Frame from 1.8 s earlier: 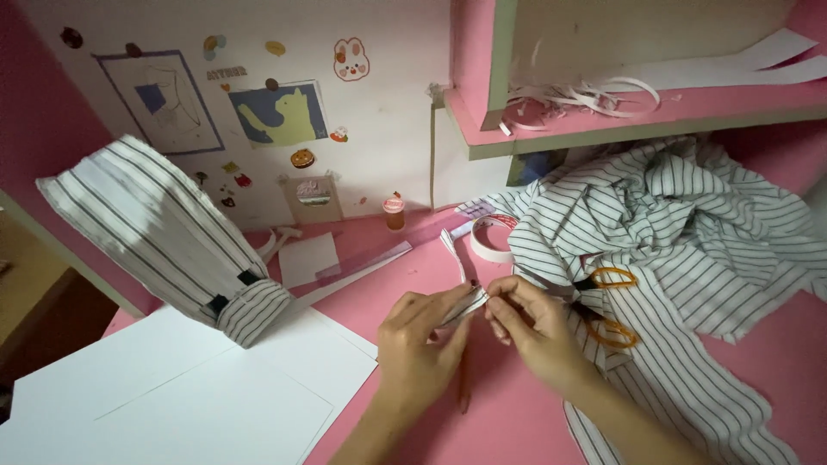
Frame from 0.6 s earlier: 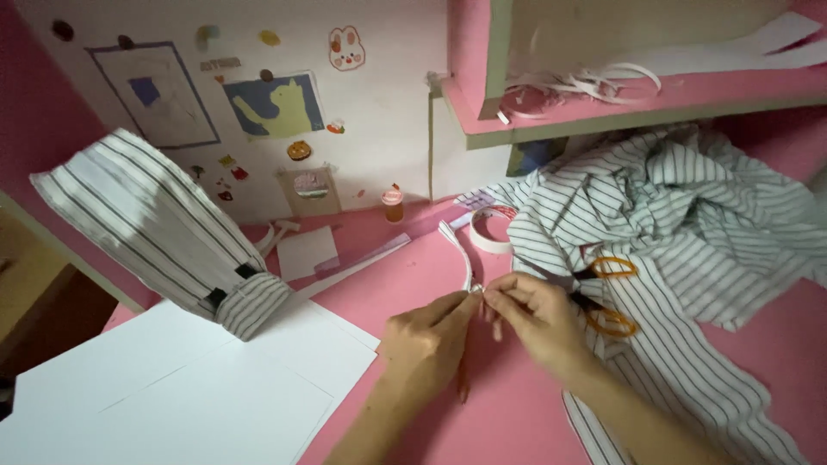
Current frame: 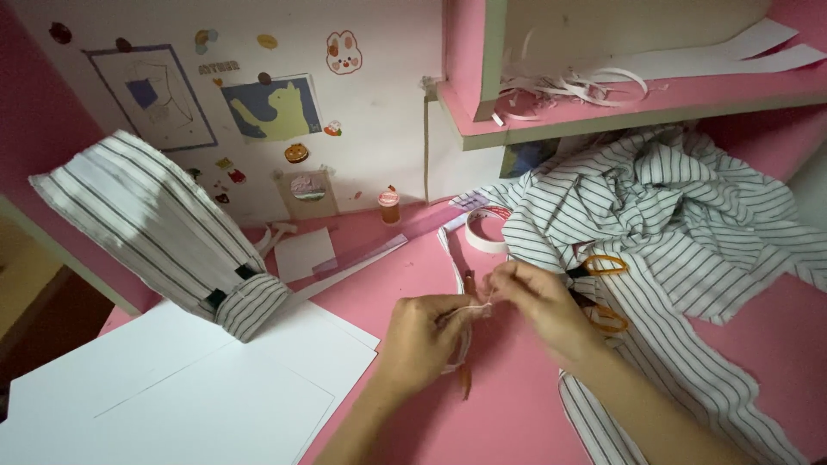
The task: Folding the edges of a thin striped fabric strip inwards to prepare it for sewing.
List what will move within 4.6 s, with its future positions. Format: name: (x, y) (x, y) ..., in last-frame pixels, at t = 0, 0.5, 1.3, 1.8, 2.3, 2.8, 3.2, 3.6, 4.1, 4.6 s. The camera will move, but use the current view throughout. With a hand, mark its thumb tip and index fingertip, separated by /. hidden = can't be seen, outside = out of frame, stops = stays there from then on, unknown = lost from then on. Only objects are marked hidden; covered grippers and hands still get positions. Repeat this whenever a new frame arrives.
thin striped fabric strip: (461, 310) (409, 329) (320, 276) (311, 269) (356, 309) (423, 321) (432, 321) (448, 312) (444, 301) (412, 289)
sewing needle with thread: (483, 305) hidden hidden hidden (593, 225) (516, 248) (482, 285) hidden hidden hidden
left hand: (487, 307)/(482, 322) (390, 258)/(400, 252) (271, 231)/(272, 224) (256, 227)/(261, 226) (328, 238)/(342, 230) (437, 278)/(426, 249) (454, 294)/(455, 280) (496, 399)/(509, 393) (498, 405)/(514, 392) (416, 330)/(414, 325)
right hand: (493, 280)/(480, 288) (581, 222)/(578, 234) (603, 230)/(603, 235) (599, 233)/(598, 234) (593, 232)/(591, 222) (524, 257)/(518, 250) (487, 288)/(479, 289) (487, 294)/(474, 295) (464, 321)/(455, 326) (566, 239)/(560, 231)

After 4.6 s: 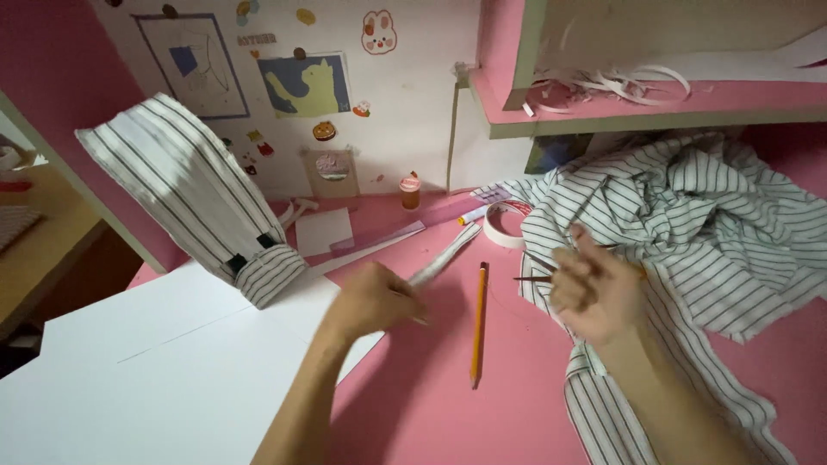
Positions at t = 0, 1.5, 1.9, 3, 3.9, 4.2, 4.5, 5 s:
thin striped fabric strip: (424, 274) (448, 282) (449, 283) (446, 288) (440, 281) (441, 285) (444, 292) (443, 282)
left hand: (423, 314)/(422, 310) (466, 287)/(474, 278) (468, 291)/(477, 281) (459, 289)/(479, 295) (460, 285)/(473, 278) (464, 284)/(474, 277) (464, 289)/(476, 285) (469, 289)/(471, 250)
right hand: (586, 238)/(579, 229) (493, 296)/(495, 299) (493, 297)/(493, 300) (488, 310)/(486, 309) (479, 294)/(479, 280) (493, 281)/(485, 285) (482, 286)/(474, 294) (494, 282)/(484, 281)

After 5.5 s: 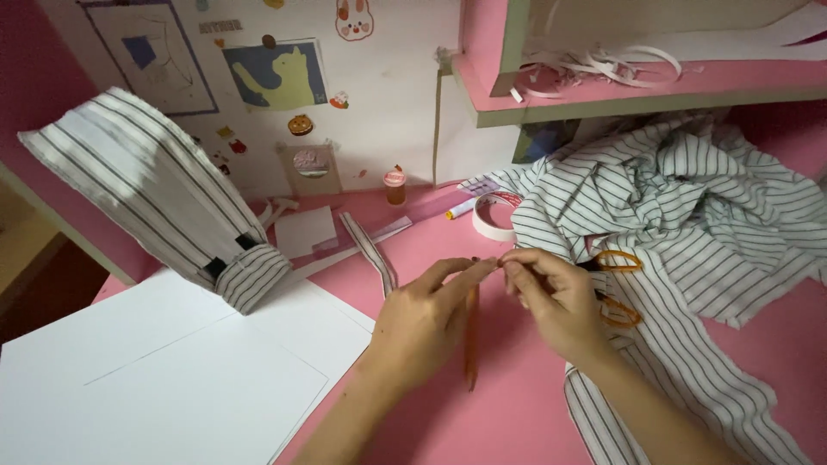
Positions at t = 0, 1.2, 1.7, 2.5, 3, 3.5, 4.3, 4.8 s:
thin striped fabric strip: (385, 274) (455, 303) (447, 289) (423, 293) (369, 264) (280, 281) (372, 297) (430, 326)
left hand: (456, 295)/(492, 261) (488, 306)/(495, 310) (462, 301)/(473, 288) (446, 283)/(447, 294) (407, 251)/(404, 257) (245, 203)/(247, 217) (485, 306)/(482, 295) (478, 305)/(480, 288)
right hand: (509, 270)/(496, 270) (496, 284)/(492, 292) (514, 267)/(519, 253) (561, 233)/(582, 226) (639, 231)/(634, 213) (652, 250)/(646, 225) (500, 282)/(490, 256) (499, 279)/(495, 270)

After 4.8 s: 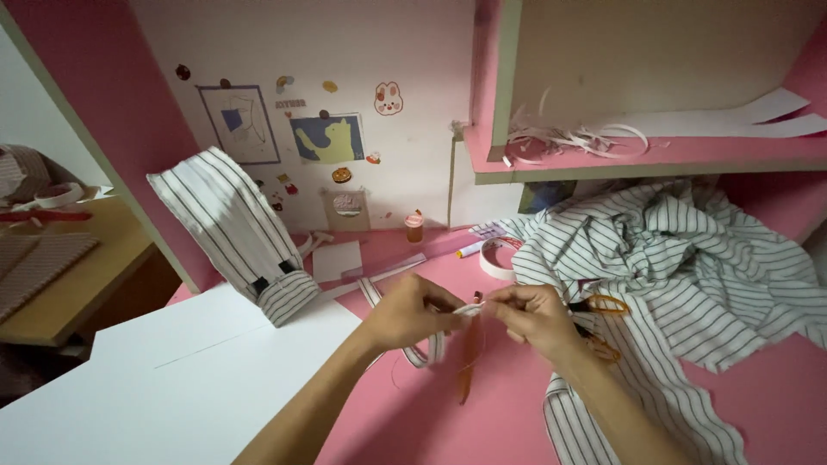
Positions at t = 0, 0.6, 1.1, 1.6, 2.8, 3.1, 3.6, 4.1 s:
thin striped fabric strip: (426, 342) (390, 307) (438, 290) (407, 354) (354, 343) (320, 341) (326, 346) (336, 338)
sewing needle with thread: (483, 305) hidden hidden hidden hidden hidden (586, 235) (471, 295)
left hand: (463, 324)/(469, 313) (328, 326)/(331, 345) (294, 352)/(313, 322) (318, 347)/(314, 319) (233, 345)/(221, 309) (286, 317)/(254, 272) (432, 334)/(440, 324) (414, 302)/(447, 293)
right hand: (485, 307)/(482, 299) (545, 263)/(546, 264) (575, 268)/(578, 265) (484, 171)/(470, 147) (323, 220)/(326, 230) (550, 184)/(547, 177) (580, 237)/(576, 230) (474, 304)/(466, 304)

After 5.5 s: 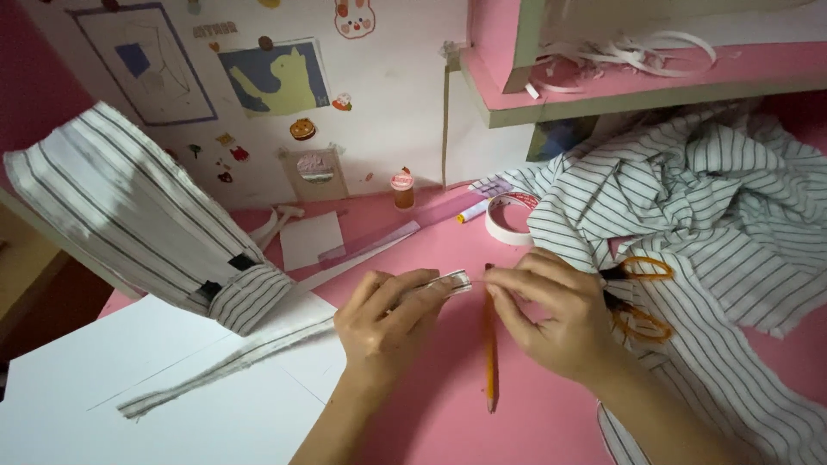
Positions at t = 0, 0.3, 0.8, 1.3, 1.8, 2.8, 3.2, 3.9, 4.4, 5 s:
thin striped fabric strip: (300, 335) (306, 324) (312, 321) (312, 321) (317, 327) (327, 352) (321, 356) (319, 358) (323, 358) (322, 351)
sewing needle with thread: (479, 282) (477, 291) (479, 292) (478, 294) (479, 299) (466, 327) (470, 322) hidden hidden hidden
left hand: (448, 280)/(453, 284) (449, 284)/(451, 286) (452, 286)/(457, 288) (451, 287)/(454, 290) (465, 305)/(471, 299) (470, 332)/(470, 331) (466, 329)/(463, 333) (459, 325)/(460, 336) (459, 310)/(456, 320) (446, 301)/(454, 295)
right hand: (490, 279)/(479, 271) (487, 289)/(477, 279) (489, 287)/(481, 283) (488, 286)/(477, 280) (490, 294)/(477, 294) (472, 318)/(462, 319) (471, 315)/(463, 318) (470, 320)/(469, 325) (474, 309)/(468, 306) (507, 270)/(506, 278)

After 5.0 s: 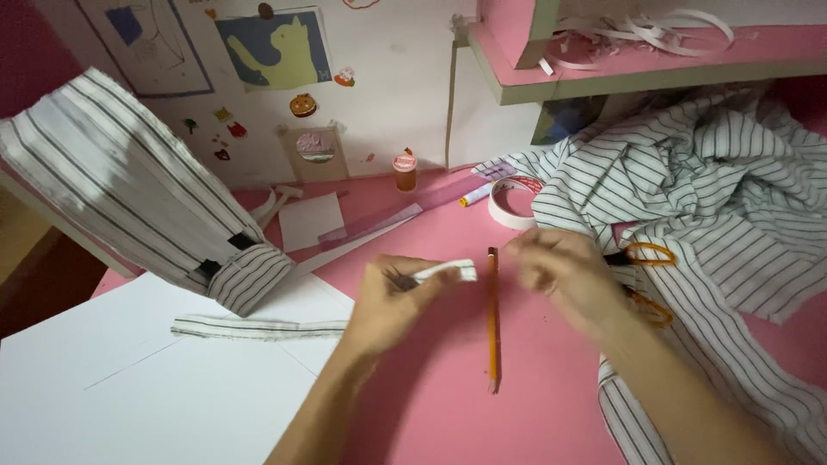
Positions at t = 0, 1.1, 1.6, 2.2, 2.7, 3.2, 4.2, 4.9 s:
thin striped fabric strip: (326, 329) (337, 324) (340, 321) (342, 322) (341, 314) (324, 303) (308, 331) (291, 332)
left hand: (452, 280)/(460, 275) (460, 281)/(468, 277) (465, 289)/(475, 289) (460, 272)/(464, 262) (463, 276)/(465, 305) (461, 269)/(469, 266) (446, 294)/(458, 282) (407, 242)/(409, 228)
right hand: (513, 251)/(511, 259) (489, 278)/(496, 284) (486, 277)/(494, 283) (486, 268)/(488, 277) (483, 273)/(488, 281) (481, 266)/(468, 270) (656, 180)/(645, 179) (602, 196)/(592, 187)

